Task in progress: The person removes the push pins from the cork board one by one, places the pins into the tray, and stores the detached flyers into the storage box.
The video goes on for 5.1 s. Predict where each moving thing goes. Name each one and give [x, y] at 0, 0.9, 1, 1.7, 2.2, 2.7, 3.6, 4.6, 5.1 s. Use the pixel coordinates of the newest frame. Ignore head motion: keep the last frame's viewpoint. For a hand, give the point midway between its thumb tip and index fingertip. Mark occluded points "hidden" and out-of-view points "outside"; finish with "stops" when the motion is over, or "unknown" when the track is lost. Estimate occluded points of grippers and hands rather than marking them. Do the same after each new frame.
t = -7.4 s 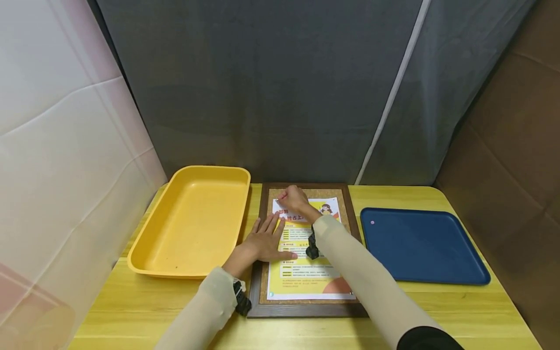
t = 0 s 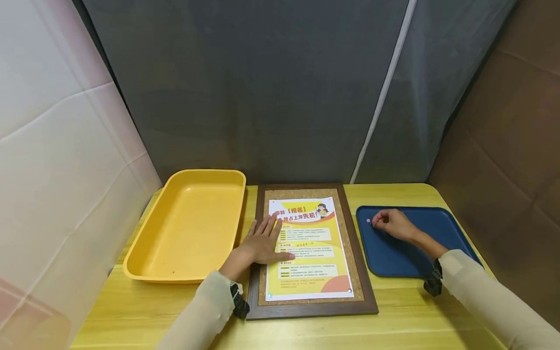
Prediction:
right hand: [360, 224] [343, 237] [342, 240] [336, 263] [336, 279] [337, 286] stops

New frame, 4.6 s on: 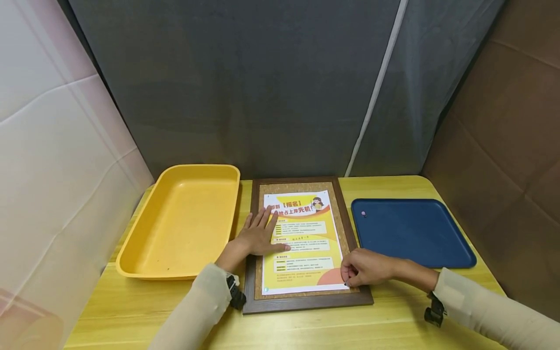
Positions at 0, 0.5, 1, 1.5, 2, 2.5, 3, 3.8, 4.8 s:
dark shiny push pin: [346, 283] [346, 283] [347, 283] [347, 268] [349, 252] [357, 233] [366, 225] stops
right hand: [335, 282] [335, 282] [335, 283] [336, 268] [337, 251] [344, 233] [353, 225] [356, 219] [356, 219]

